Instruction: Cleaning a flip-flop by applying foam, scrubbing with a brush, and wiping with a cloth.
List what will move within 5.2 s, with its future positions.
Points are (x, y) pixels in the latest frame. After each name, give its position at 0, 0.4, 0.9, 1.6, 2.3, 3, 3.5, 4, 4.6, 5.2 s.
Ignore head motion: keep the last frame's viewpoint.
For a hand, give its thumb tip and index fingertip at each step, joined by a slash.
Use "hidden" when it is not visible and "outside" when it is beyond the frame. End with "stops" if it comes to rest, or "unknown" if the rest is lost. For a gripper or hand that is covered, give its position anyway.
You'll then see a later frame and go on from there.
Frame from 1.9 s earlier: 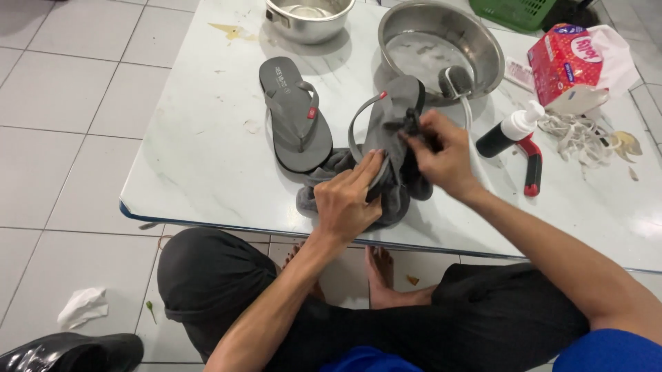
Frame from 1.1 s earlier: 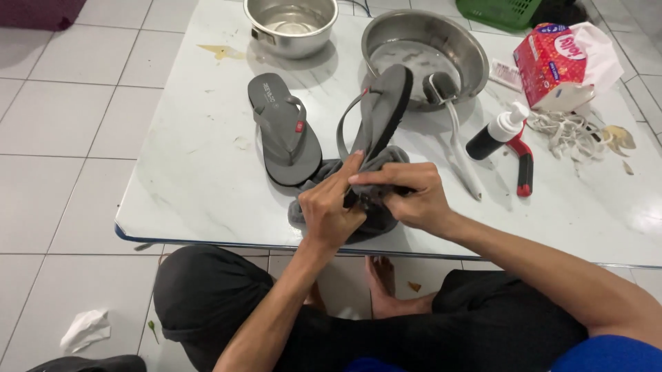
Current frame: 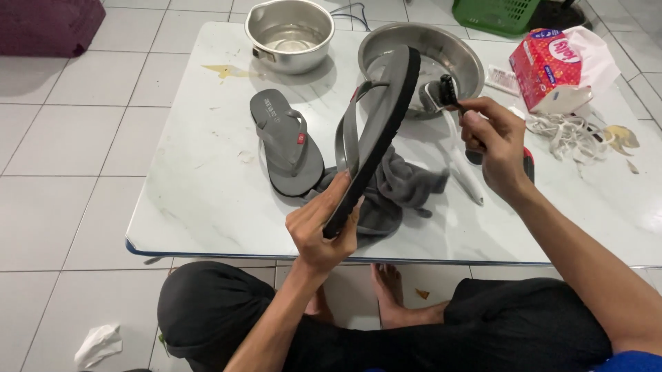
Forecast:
gray flip-flop: (374, 139) (320, 119) (326, 139) (341, 142) (346, 132) (350, 124) (348, 121) (358, 110) (351, 113) (350, 157)
small black brush: (455, 101) (435, 69) (416, 54) (459, 53) (497, 84) (474, 108) stops
left hand: (354, 203)/(349, 174) (322, 175)/(305, 154) (325, 190)/(309, 164) (336, 192)/(323, 167) (339, 193)/(320, 166) (338, 193)/(318, 162) (294, 177)/(311, 164) (289, 178)/(313, 163) (322, 174)/(318, 166) (366, 197)/(314, 161)
right hand: (469, 118)/(455, 107) (457, 98)/(444, 72) (468, 59)/(455, 49) (517, 59)/(498, 50) (538, 100)/(524, 97) (506, 134)/(497, 123) (516, 104)/(508, 102) (456, 56)/(447, 72) (416, 138)/(433, 149) (372, 187)/(371, 192)

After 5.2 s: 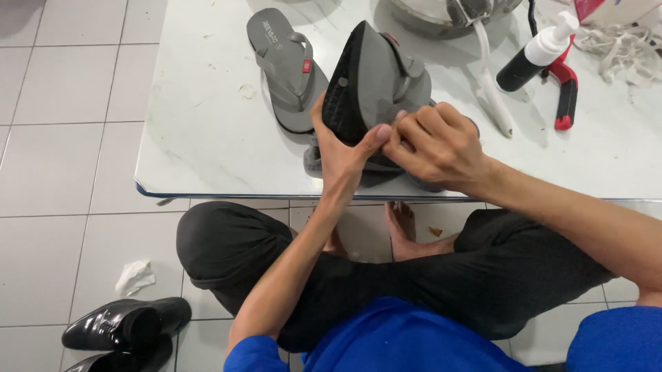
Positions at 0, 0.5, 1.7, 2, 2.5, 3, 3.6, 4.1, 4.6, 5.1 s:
gray flip-flop: (374, 81) (371, 84) (396, 109) (394, 119) (397, 125) (386, 120) (376, 103) (400, 112) (410, 108) (407, 106)
left hand: (393, 128)/(331, 88) (369, 126)/(334, 89) (332, 121)/(310, 73) (387, 140)/(337, 71) (410, 160)/(337, 76) (380, 139)/(350, 82) (375, 114)/(373, 121) (403, 130)/(391, 146) (394, 142)/(393, 129) (388, 131)/(406, 115)
right hand: (401, 116)/(399, 122) (413, 128)/(424, 101) (451, 119)/(447, 103) (428, 114)/(437, 90) (431, 121)/(425, 105) (422, 140)/(430, 144) (385, 152)/(392, 151) (405, 106)/(398, 109) (419, 98)/(413, 105) (412, 104)/(405, 105)

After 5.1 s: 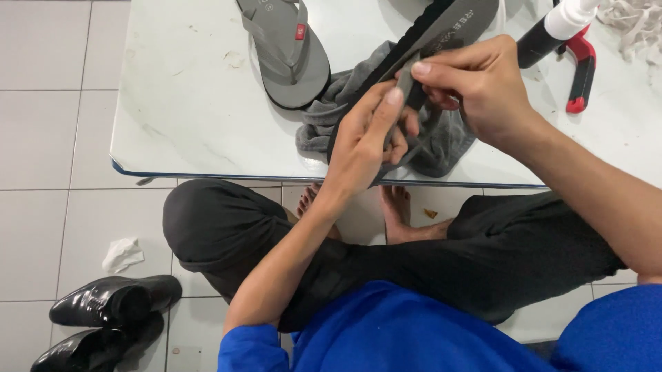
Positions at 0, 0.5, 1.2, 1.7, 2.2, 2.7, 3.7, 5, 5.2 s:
gray flip-flop: (414, 74) (397, 73) (394, 92) (399, 87) (400, 92) (389, 92) (406, 92) (423, 108) (417, 110)
small black brush: hidden hidden hidden (534, 3) hidden hidden outside (498, 82) (496, 82)
black and white foam pump bottle: (553, 31) (553, 31) (543, 31) (436, 91) (520, 25) (555, 8) (499, 38) stops
left hand: (392, 103)/(412, 85) (388, 101)/(385, 60) (406, 111)/(402, 61) (417, 127)/(414, 74) (418, 126)/(410, 70) (395, 110)/(402, 67) (428, 130)/(440, 98) (450, 143)/(456, 132) (447, 143)/(455, 128)
right hand: (420, 72)/(411, 73) outside (544, 39)/outside (438, 99)/(428, 72) (525, 9)/outside outside outside (519, 70)/(512, 70) (522, 62)/(514, 65)

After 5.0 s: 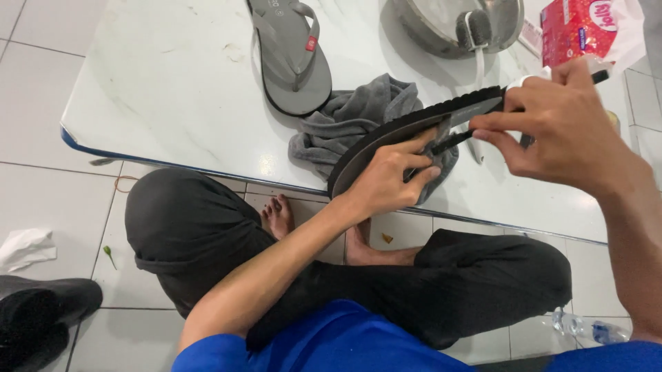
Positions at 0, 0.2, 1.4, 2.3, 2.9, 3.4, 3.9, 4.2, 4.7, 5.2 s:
gray flip-flop: (412, 139) (404, 140) (392, 149) (391, 155) (386, 156) (385, 158) (385, 156) (388, 153) (383, 155) (382, 155)
small black brush: (471, 132) (469, 132) (455, 154) (452, 145) (463, 121) (450, 133) (443, 138) (457, 120) (443, 141) (435, 140)
left hand: (432, 175)/(436, 166) (428, 174)/(435, 163) (414, 170)/(415, 171) (414, 175)/(409, 178) (412, 174)/(403, 180) (411, 174)/(404, 180) (412, 172)/(402, 177) stops
right hand: (486, 127)/(482, 126) (490, 121)/(484, 122) (468, 140)/(470, 138) (460, 131)/(465, 135) (461, 123)/(464, 126) (454, 126)/(460, 132) (453, 121)/(458, 126) (458, 119)/(462, 124) (447, 139)/(451, 140) (446, 127)/(448, 128)

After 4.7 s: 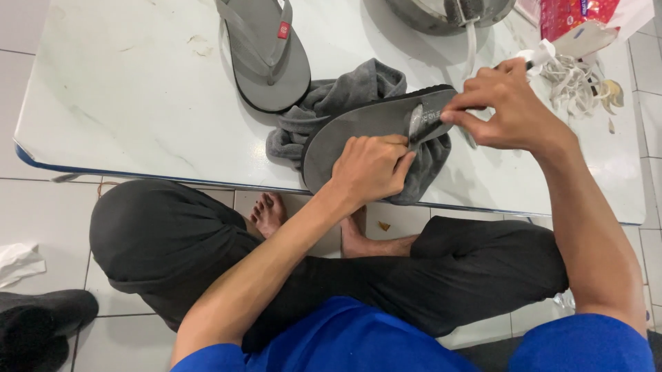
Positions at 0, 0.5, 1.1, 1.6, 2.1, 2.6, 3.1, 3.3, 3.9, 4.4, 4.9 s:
small black brush: (443, 120) (434, 120) (448, 91) (418, 112) (424, 111) (417, 113) (410, 111) (410, 117) (421, 96) (419, 107) (413, 120)
left hand: (406, 155)/(398, 158) (405, 154)/(397, 161) (399, 156)/(392, 161) (394, 156)/(389, 157) stops
right hand: (448, 118)/(452, 119) (447, 104)/(449, 106) (449, 92)/(451, 96) (426, 105)/(429, 104) (431, 105)/(430, 105) (428, 108)/(429, 107) (425, 96)/(428, 96) (422, 101)/(425, 102) (427, 94)/(431, 95) (424, 107)/(429, 109) (424, 107)/(426, 109)

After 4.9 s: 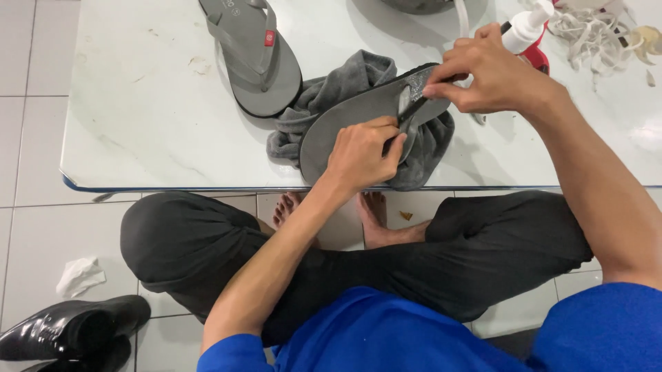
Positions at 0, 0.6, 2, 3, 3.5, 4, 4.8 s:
gray flip-flop: (376, 126) (375, 127) (338, 67) (341, 88) (340, 95) (342, 98) (343, 100)
gray cloth: (341, 93) (341, 93) (400, 121) (395, 123) (397, 125) (404, 117) (400, 129)
small black brush: (426, 97) (425, 100) (427, 87) (393, 70) (408, 84) (439, 41) (411, 45)
left hand: (398, 139)/(398, 140) (397, 138)/(396, 138) (345, 70)/(348, 80) (384, 98)/(376, 97) (375, 93)/(370, 97) (380, 103)/(373, 103) (384, 109)/(377, 106)
right hand: (436, 81)/(438, 82) (435, 82)/(442, 83) (435, 99)/(431, 96) (391, 74)/(383, 63) (400, 65)/(390, 54) (404, 60)/(402, 46) (385, 73)/(387, 70)

